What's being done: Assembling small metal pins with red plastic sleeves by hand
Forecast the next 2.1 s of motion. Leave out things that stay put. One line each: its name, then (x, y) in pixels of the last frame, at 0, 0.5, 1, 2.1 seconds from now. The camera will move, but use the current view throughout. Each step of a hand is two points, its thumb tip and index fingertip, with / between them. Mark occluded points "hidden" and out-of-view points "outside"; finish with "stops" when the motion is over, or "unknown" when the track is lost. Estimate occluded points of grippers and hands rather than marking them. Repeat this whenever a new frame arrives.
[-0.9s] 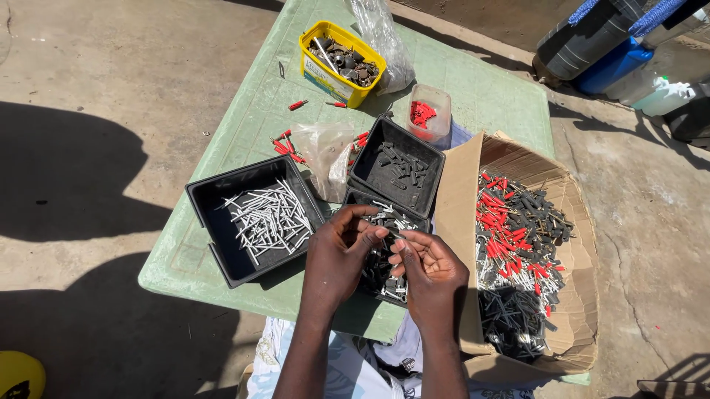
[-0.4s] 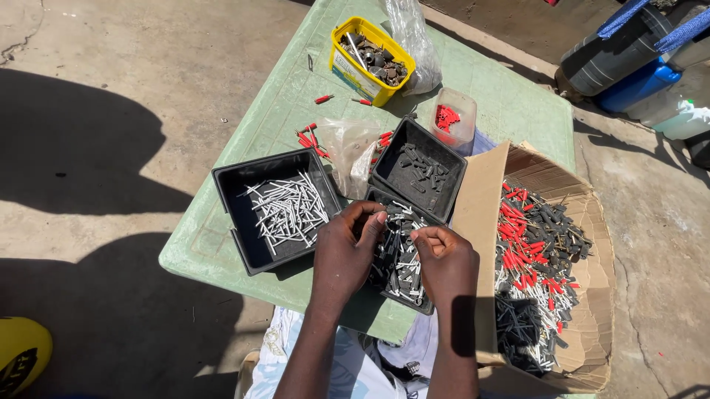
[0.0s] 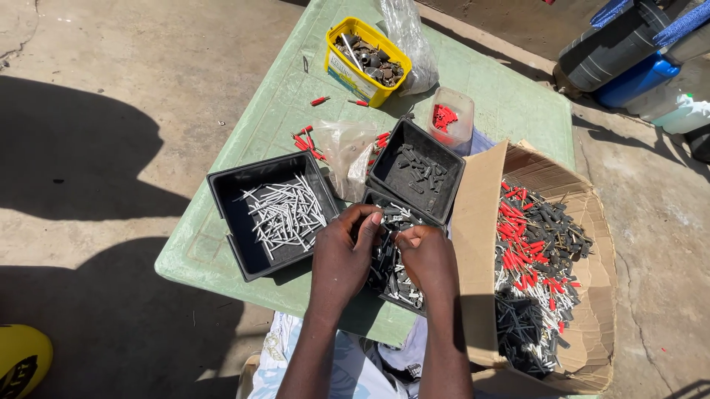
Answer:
white metal pin: hidden (396, 241) (413, 237) (407, 214)
left hand: (373, 212)/(381, 210) (375, 216)/(381, 209) (400, 236)/(407, 231) (409, 246)/(408, 246)
right hand: (398, 235)/(398, 242) (398, 241)/(402, 239) (424, 243)/(418, 232) (410, 220)/(415, 212)

